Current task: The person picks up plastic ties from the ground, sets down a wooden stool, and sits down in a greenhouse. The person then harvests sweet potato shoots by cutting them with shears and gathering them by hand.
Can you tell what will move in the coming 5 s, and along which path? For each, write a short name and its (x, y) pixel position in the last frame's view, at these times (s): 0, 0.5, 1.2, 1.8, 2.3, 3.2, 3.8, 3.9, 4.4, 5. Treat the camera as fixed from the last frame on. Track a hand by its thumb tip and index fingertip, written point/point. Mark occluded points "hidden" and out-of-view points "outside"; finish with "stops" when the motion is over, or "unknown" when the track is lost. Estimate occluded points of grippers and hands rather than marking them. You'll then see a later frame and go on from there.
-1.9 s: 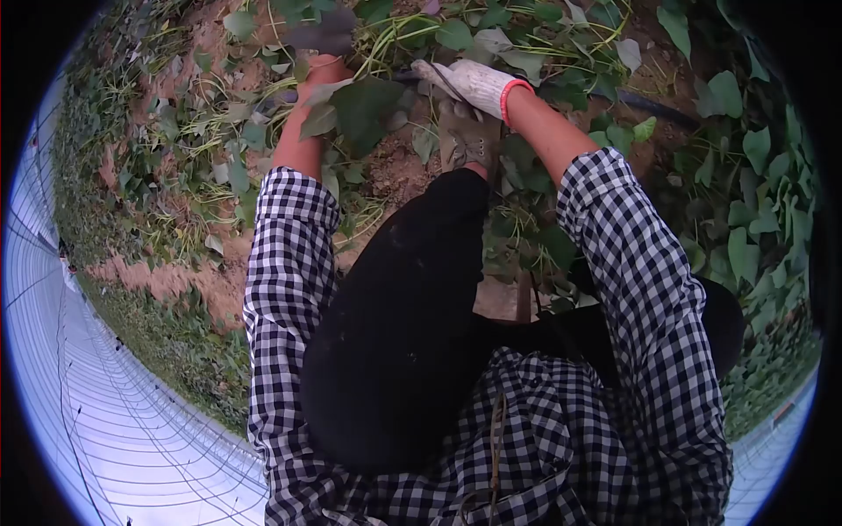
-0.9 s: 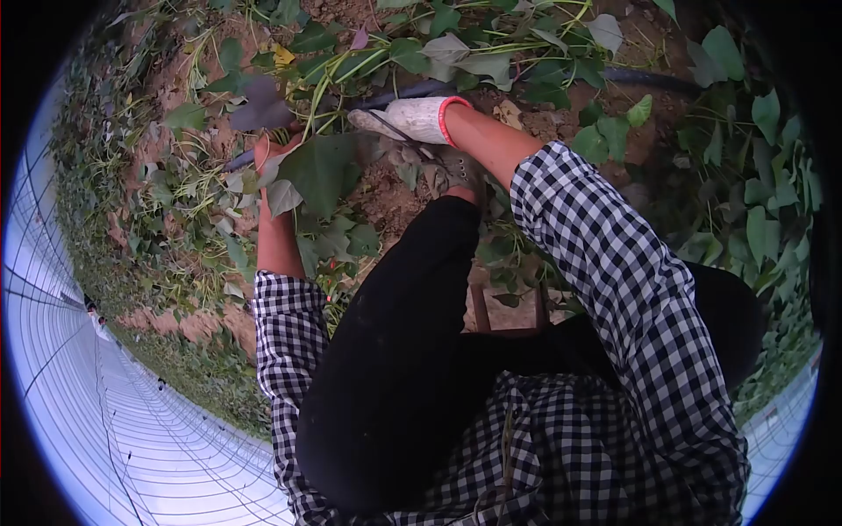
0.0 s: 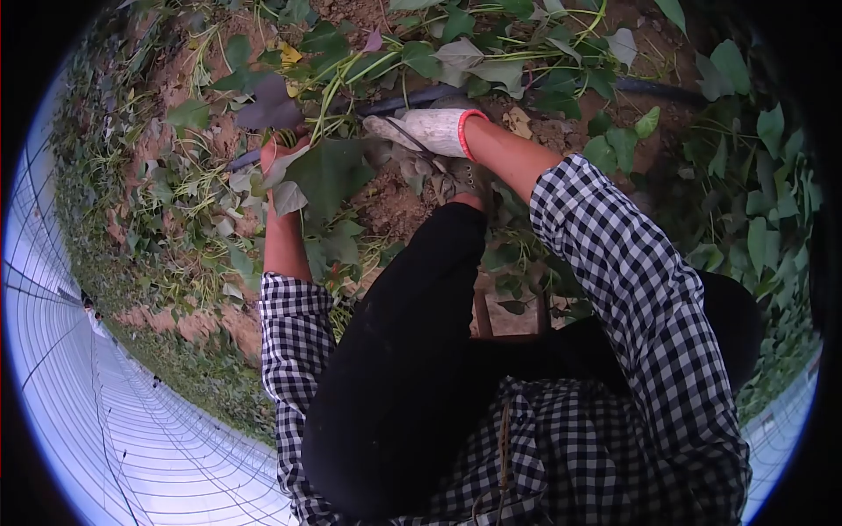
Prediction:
black metal shears: (371, 118) (361, 125) (665, 73) (706, 117) hidden hidden hidden hidden (738, 89) (741, 61)
bunch of sweet potato shoots: (270, 174) (279, 167) (225, 267) hidden hidden hidden hidden hidden hidden hidden
left hand: (312, 119)/(306, 110) (319, 145)/(313, 138) (212, 254)/(210, 231) (373, 328)/(366, 315) (384, 358)/(377, 349) (394, 267)/(381, 251) (417, 84)/(412, 80) (427, 87)/(423, 85) (317, 66)/(324, 63) unknown
right hand: (362, 124)/(395, 156) (354, 130)/(386, 136) (687, 99)/(661, 123) (709, 94)/(691, 77) (635, 2)/outside (644, 87)/(646, 75) (671, 100)/(671, 92) (680, 104)/(680, 96) (749, 124)/(750, 110) (748, 81)/(764, 103)

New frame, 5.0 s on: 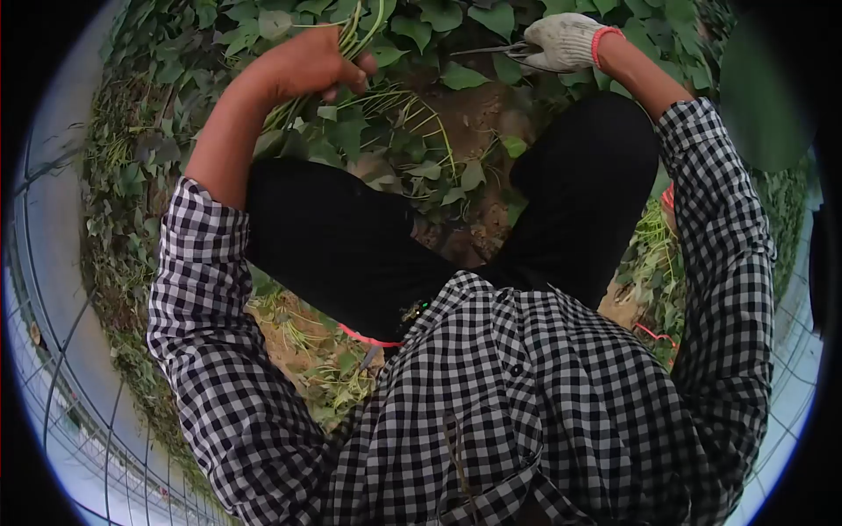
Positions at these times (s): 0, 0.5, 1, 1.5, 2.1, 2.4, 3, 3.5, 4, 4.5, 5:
black metal shears: (507, 50) (473, 67) (448, 61) (465, 73) (462, 74) (467, 68) (773, 167) (752, 287) (735, 88) (380, 85) (461, 67)
bunch of sweet potato shoots: (329, 72) (359, 121) (355, 113) (381, 108) (420, 80) (416, 78) outside (142, 61) (178, 107) (279, 156) (263, 144)
leafy sweet potato vine: (421, 125) (421, 125) (421, 125) (438, 118) (514, 105) (557, 101) (641, 103) (684, 284) hidden hidden hidden
left hand: (363, 78)/(366, 69) (416, 100)/(408, 90) (403, 95)/(406, 79) (430, 105)/(430, 91) (478, 94)/(482, 82) (471, 87)/(475, 76) outside outside (200, 72)/(208, 56) (300, 147)/(301, 139) (292, 126)/(293, 115)
right hand: (523, 64)/(545, 48) (479, 76)/(516, 75) (453, 68)/(491, 71) (476, 94)/(485, 73) (481, 107)/(472, 91) (480, 110)/(483, 102) (747, 172)/(743, 163) (746, 304)/(746, 302) (734, 134)/(735, 123) (373, 102)/(425, 89) (446, 76)/(490, 89)

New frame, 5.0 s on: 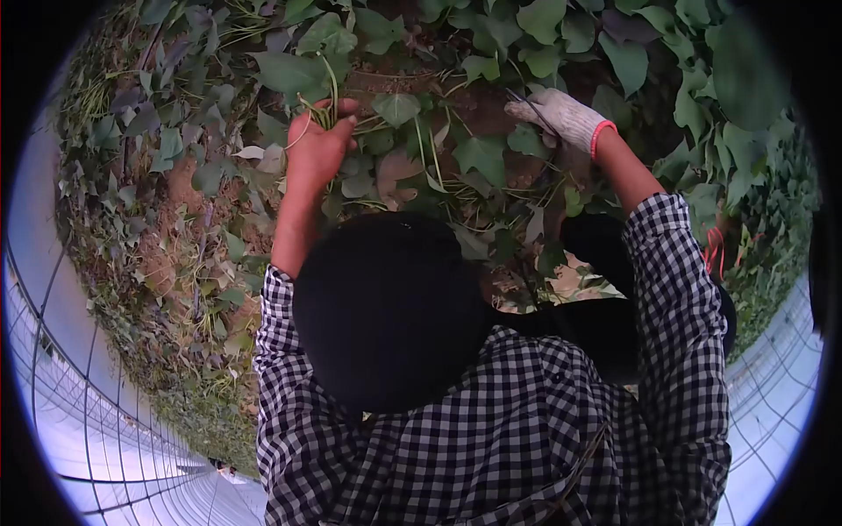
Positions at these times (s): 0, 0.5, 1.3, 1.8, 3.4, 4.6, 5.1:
black metal shears: (521, 101) (525, 88) (505, 77) (463, 97) hidden hidden hidden
bunch of sweet potato shoots: (320, 129) (384, 118) (361, 111) (360, 117) (388, 139) outside outside
large-leafed sweet potato vine: (441, 138) (441, 138) (441, 138) (441, 138) (441, 141) (724, 125) (726, 153)
left hand: (356, 118)/(356, 106) (416, 88)/(407, 91) (387, 66)/(388, 64) (388, 66)/(392, 70) (431, 106)/(425, 112) outside unknown
right hand: (510, 107)/(538, 125) (511, 86)/(513, 97) (505, 93)/(504, 101) (471, 86)/(477, 128) (526, 126)/(521, 117) (542, 19)/outside (742, 175)/(741, 152)

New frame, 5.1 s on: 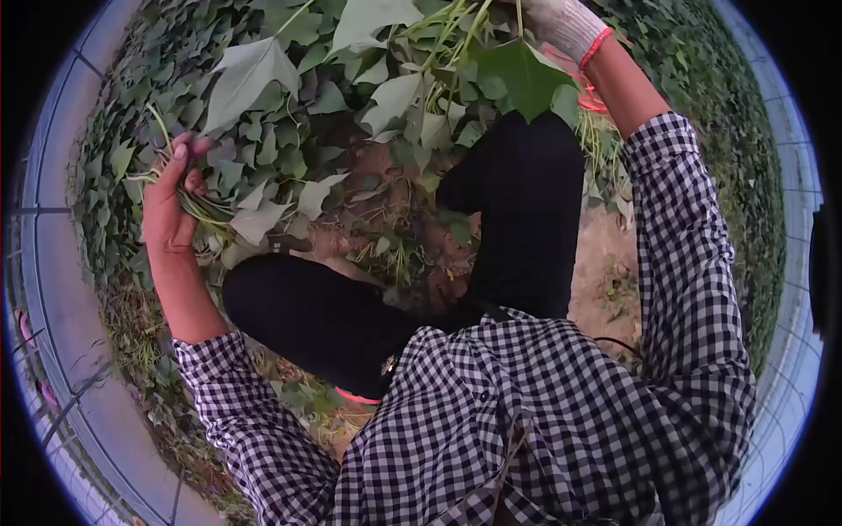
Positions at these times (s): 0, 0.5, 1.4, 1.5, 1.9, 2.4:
black metal shears: hidden hidden (369, 138) (387, 159) (427, 193) (398, 218)
bunch of sweet potato shoots: (204, 200) (181, 260) (192, 340) (193, 331) (236, 320) (269, 228)
large-leafed sweet potato vine: (441, 59) (638, 174) hidden hidden hidden hidden
left hand: (175, 155)/(185, 140) (154, 222)/(158, 213) (160, 310)/(161, 300) (173, 305)/(172, 300) (237, 300)/(238, 294) (277, 202)/(275, 199)
right hand: (507, 33)/(496, 19) (665, 148)/(666, 143) (384, 138)/(381, 127) (400, 159)/(399, 148) (438, 198)/(438, 180) (402, 211)/(393, 201)

